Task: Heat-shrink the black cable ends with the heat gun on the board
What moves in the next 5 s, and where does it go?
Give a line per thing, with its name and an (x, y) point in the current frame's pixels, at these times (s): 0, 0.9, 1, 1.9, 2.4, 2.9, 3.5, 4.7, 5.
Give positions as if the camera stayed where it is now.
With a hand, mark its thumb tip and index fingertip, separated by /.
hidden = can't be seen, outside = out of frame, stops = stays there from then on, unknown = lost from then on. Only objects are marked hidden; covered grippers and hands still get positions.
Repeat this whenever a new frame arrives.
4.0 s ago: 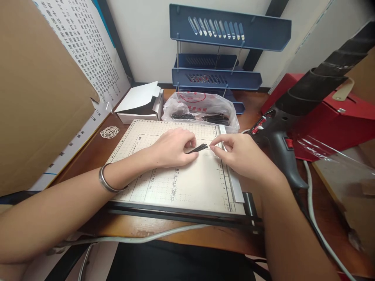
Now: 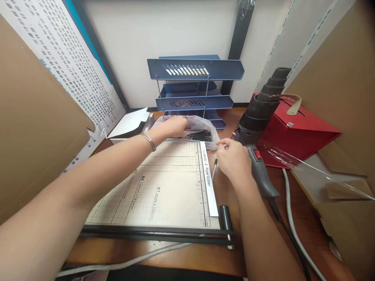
bundle of short black heat-shrink tubes: hidden hidden (205, 134) (190, 168) (188, 168) (190, 169) stops
right hand: (222, 147)/(214, 146) (215, 147)/(212, 152) (214, 146)/(211, 152) (206, 163)/(198, 162) (200, 166)/(197, 166) (204, 167)/(202, 171) (204, 168)/(202, 170) (202, 164)/(198, 167) (203, 166)/(199, 169)

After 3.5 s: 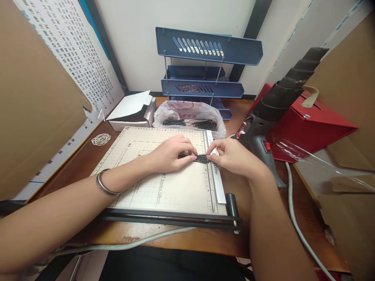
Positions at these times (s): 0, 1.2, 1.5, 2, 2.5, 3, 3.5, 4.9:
left hand: (195, 158)/(196, 158) (196, 160)/(200, 155) (197, 162)/(202, 158) (208, 188)/(205, 161) (199, 152)/(199, 153) (201, 157)/(201, 158) (201, 158)/(202, 158) (202, 161)/(202, 157)
right hand: (211, 157)/(208, 159) (209, 152)/(203, 156) (209, 154)/(204, 157) (209, 157)/(206, 159) (210, 163)/(207, 166) (209, 158)/(207, 161) (208, 158)/(208, 161) (211, 165)/(210, 166)

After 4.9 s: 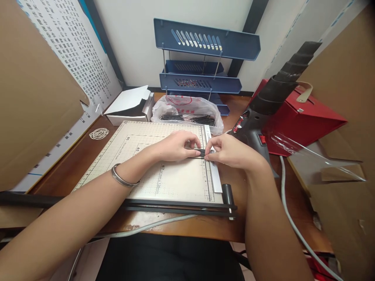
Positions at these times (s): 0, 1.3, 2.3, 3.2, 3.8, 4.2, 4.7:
bundle of short black heat-shrink tubes: (199, 153) (198, 154) (198, 153) (201, 157) (200, 157) (188, 155) (187, 153)
left hand: (200, 154)/(200, 150) (196, 148)/(198, 149) (196, 147)/(199, 150) (210, 173)/(204, 151) (208, 169)/(204, 148) stops
right hand: (208, 158)/(207, 159) (209, 144)/(208, 146) (209, 146)/(205, 150) (208, 142)/(206, 144) (206, 142)/(204, 144) (205, 142)/(203, 144) (205, 133)/(206, 141)

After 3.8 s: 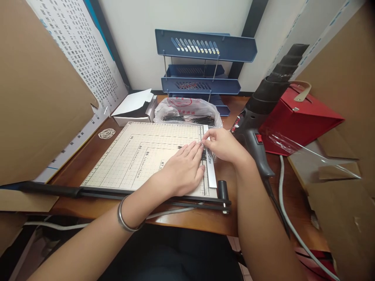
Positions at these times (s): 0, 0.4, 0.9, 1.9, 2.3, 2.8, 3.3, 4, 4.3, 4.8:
bundle of short black heat-shrink tubes: (198, 155) (186, 153) (186, 151) (187, 154) (189, 156) (190, 155) (189, 156) (187, 156) (190, 156) (195, 158)
left hand: (205, 166)/(202, 146) (207, 168)/(205, 147) (204, 166)/(202, 144) (207, 169)/(204, 149) (205, 169)/(201, 148) (203, 173)/(203, 157) (205, 174)/(205, 156) (207, 174)/(206, 153) (209, 172)/(200, 151) (198, 168)/(193, 146)
right hand: (204, 141)/(202, 143) (203, 141)/(201, 142) (202, 133)/(203, 140) (202, 131)/(202, 139) (201, 133)/(201, 140) (202, 129)/(205, 126) (203, 136)/(202, 137) (203, 138)/(202, 137) (203, 139)/(202, 137) (203, 143)/(204, 139)

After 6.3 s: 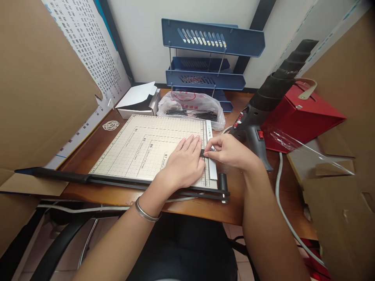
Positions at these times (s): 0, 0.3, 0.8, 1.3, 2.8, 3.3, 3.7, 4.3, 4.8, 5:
bundle of short black heat-shrink tubes: (200, 153) (200, 153) (200, 154) (200, 154) (192, 150) (191, 150) (192, 149) (189, 150) stops
left hand: (202, 158)/(201, 140) (203, 158)/(201, 140) (203, 158)/(201, 140) (203, 158)/(201, 140) (211, 173)/(205, 153) (214, 175)/(207, 154) (217, 168)/(205, 146) (219, 168)/(206, 147) (220, 168)/(208, 147) (218, 169)/(208, 144)
right hand: (205, 154)/(207, 157) (208, 155)/(209, 158) (209, 154)/(209, 157) (209, 154)/(209, 157) (209, 125)/(210, 126) (209, 124)/(209, 127) stops

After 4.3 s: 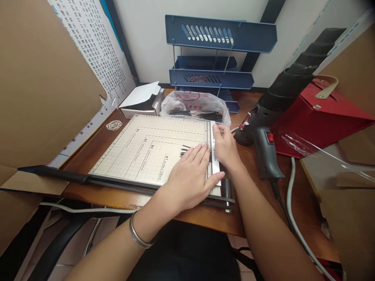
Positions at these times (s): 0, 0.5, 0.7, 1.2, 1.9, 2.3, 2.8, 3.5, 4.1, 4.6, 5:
left hand: (223, 173)/(210, 150) (224, 174)/(212, 149) (221, 174)/(211, 146) (171, 163)/(173, 145) (183, 149)/(188, 142) (186, 149)/(189, 153) (187, 155)/(190, 153) (198, 166)/(203, 148) (201, 168)/(203, 149) (204, 178)/(202, 153) (205, 172)/(202, 150)
right hand: (214, 123)/(213, 128) (214, 124)/(213, 129) (214, 124)/(214, 128) (177, 167)/(195, 145) (182, 169)/(195, 148) unknown

